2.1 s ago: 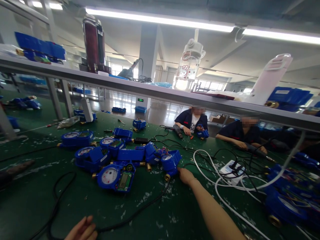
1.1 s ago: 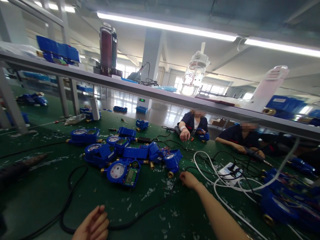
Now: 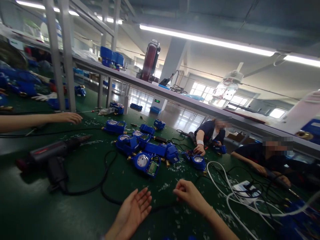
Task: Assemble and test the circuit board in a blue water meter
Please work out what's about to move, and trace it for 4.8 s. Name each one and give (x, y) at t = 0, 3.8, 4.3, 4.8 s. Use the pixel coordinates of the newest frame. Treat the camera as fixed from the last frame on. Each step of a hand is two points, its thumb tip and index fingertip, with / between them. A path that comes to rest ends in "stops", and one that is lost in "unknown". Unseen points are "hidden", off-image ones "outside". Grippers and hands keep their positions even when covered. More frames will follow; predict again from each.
left hand: (141, 190)/(146, 189) (94, 142)/(91, 142) (95, 141)/(93, 141) (137, 169)/(137, 165)

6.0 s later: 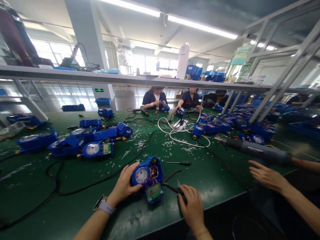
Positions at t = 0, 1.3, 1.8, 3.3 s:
left hand: (140, 182)/(139, 164) (152, 185)/(150, 194) (148, 183)/(148, 197) (149, 182)/(149, 189)
right hand: (181, 193)/(180, 187) (180, 196)/(179, 194) stops

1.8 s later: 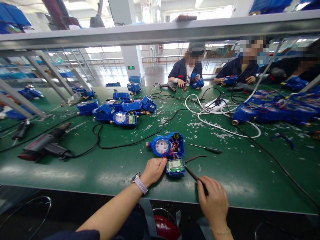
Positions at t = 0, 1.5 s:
left hand: (165, 159)/(164, 171) (166, 158)/(165, 164)

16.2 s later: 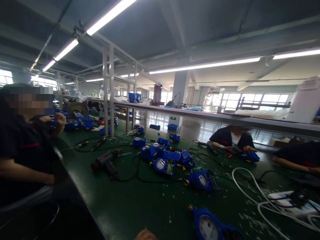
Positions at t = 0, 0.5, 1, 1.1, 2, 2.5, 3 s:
blue water meter with circuit board: (213, 227) (213, 227) (213, 227) (203, 227) (204, 235) (208, 234) (206, 238)

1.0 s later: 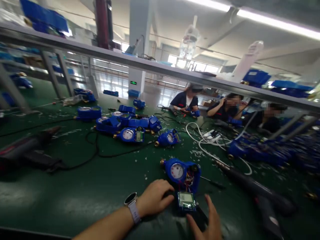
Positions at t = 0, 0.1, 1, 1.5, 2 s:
blue water meter with circuit board: (182, 180) (185, 180) (191, 191) (198, 191) (193, 191)
left hand: (173, 199)/(175, 194) (174, 201)/(177, 193) (178, 230)/(186, 207) outside/(187, 213) outside/(184, 204)
right hand: (191, 211)/(208, 195) (186, 206)/(203, 191) (182, 228)/(194, 204) (192, 229)/(199, 199) (211, 184)/(212, 182)

